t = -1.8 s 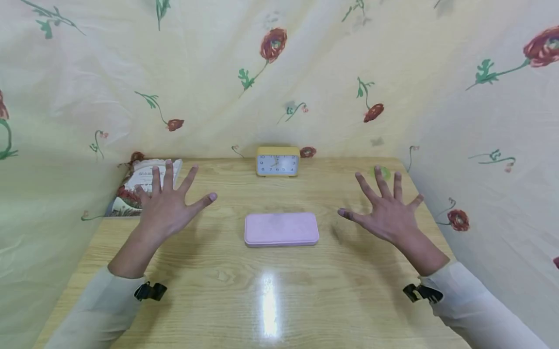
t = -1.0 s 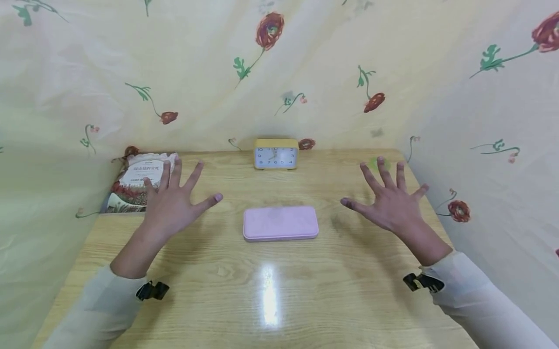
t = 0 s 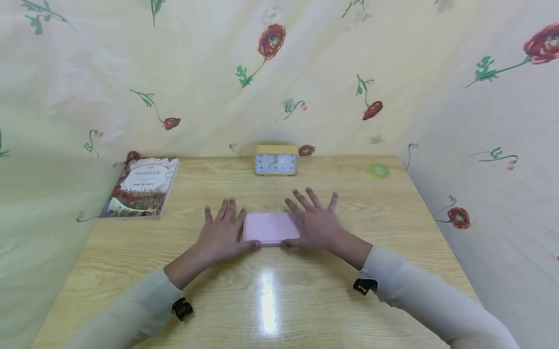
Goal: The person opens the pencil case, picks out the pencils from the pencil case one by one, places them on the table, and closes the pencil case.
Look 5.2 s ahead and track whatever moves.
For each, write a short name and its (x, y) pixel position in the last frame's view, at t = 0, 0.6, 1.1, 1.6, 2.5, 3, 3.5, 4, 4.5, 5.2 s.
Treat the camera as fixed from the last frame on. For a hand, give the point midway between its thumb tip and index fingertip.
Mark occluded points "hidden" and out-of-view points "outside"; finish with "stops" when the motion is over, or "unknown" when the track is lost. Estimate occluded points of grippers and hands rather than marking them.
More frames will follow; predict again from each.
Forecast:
left hand: (261, 225) (260, 236) (258, 240) (258, 242) (261, 240) (260, 239) (259, 242) (259, 234) (263, 231) (264, 230)
right hand: (293, 221) (286, 232) (282, 231) (281, 229) (283, 229) (279, 227) (277, 226) (278, 225) (278, 211) (272, 194)

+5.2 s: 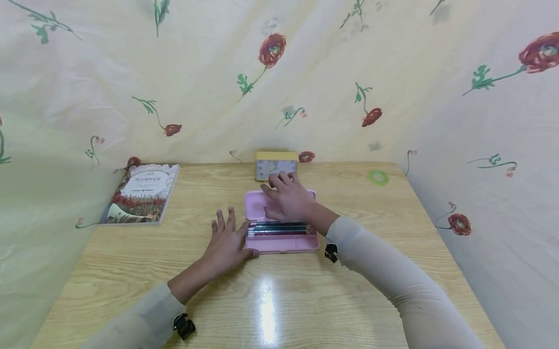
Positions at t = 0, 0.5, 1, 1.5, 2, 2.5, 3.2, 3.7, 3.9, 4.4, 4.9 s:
green striped pencil: hidden hidden hidden hidden hidden hidden hidden (281, 221) (298, 216) (338, 212) (351, 215)
right hand: (272, 199) (270, 211) (272, 224) unknown

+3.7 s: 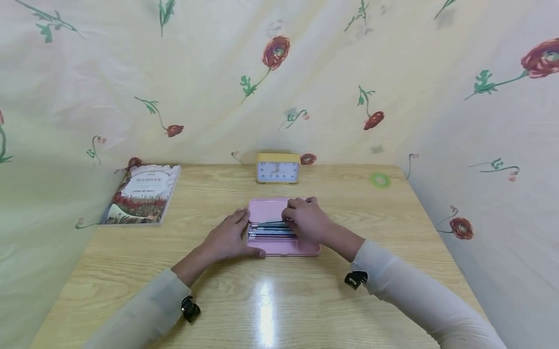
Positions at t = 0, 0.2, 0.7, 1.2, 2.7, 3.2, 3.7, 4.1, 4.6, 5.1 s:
green striped pencil: (283, 223) (300, 218) (340, 215) (353, 217) stops
green striped pencil: hidden hidden hidden hidden (282, 225) (286, 225) (286, 224) (292, 218) (321, 215) (349, 218)
right hand: (296, 223) (307, 221) (343, 217) (358, 219) (311, 225) (309, 224) (309, 225) (315, 221) (348, 216) (376, 222)

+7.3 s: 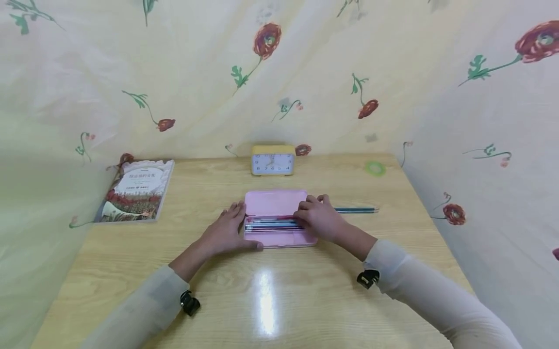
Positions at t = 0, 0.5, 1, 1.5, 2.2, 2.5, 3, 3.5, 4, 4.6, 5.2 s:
teal striped pencil: hidden hidden (277, 220) (277, 217) (278, 211) (290, 209) (314, 203) (341, 208) (350, 213) stops
right hand: (306, 220) (305, 221) (301, 220) (297, 217) (301, 212) (311, 210) (336, 203) (363, 208) (372, 213) stops

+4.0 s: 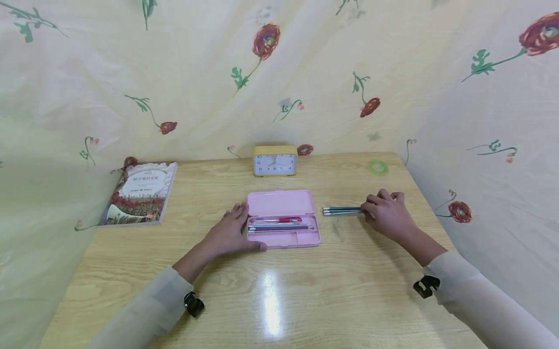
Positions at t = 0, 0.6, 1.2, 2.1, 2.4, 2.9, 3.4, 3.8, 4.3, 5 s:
blue striped pencil: (279, 225) (279, 225) (279, 225) (279, 225) (279, 225) (279, 225) (279, 225) (279, 225) (280, 223) (291, 216)
right hand: (375, 212) (374, 213) (373, 214) (322, 217) (311, 226) (307, 228) (305, 228) (299, 226) (294, 224) (319, 215)

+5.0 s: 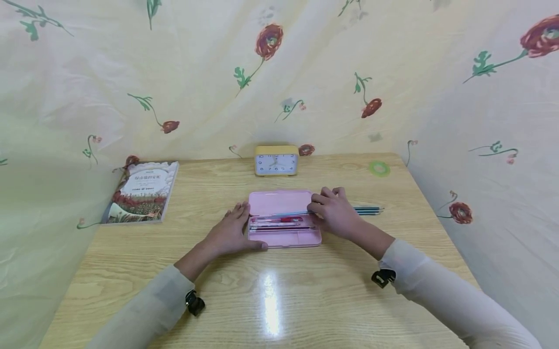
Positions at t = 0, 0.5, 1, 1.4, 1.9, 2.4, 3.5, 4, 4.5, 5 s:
blue striped pencil: (293, 215) (337, 211) (354, 215) stops
right hand: (320, 215) (355, 214) (373, 217) (374, 217) (372, 217) (369, 215) (311, 226) (309, 227) (306, 226) (301, 225)

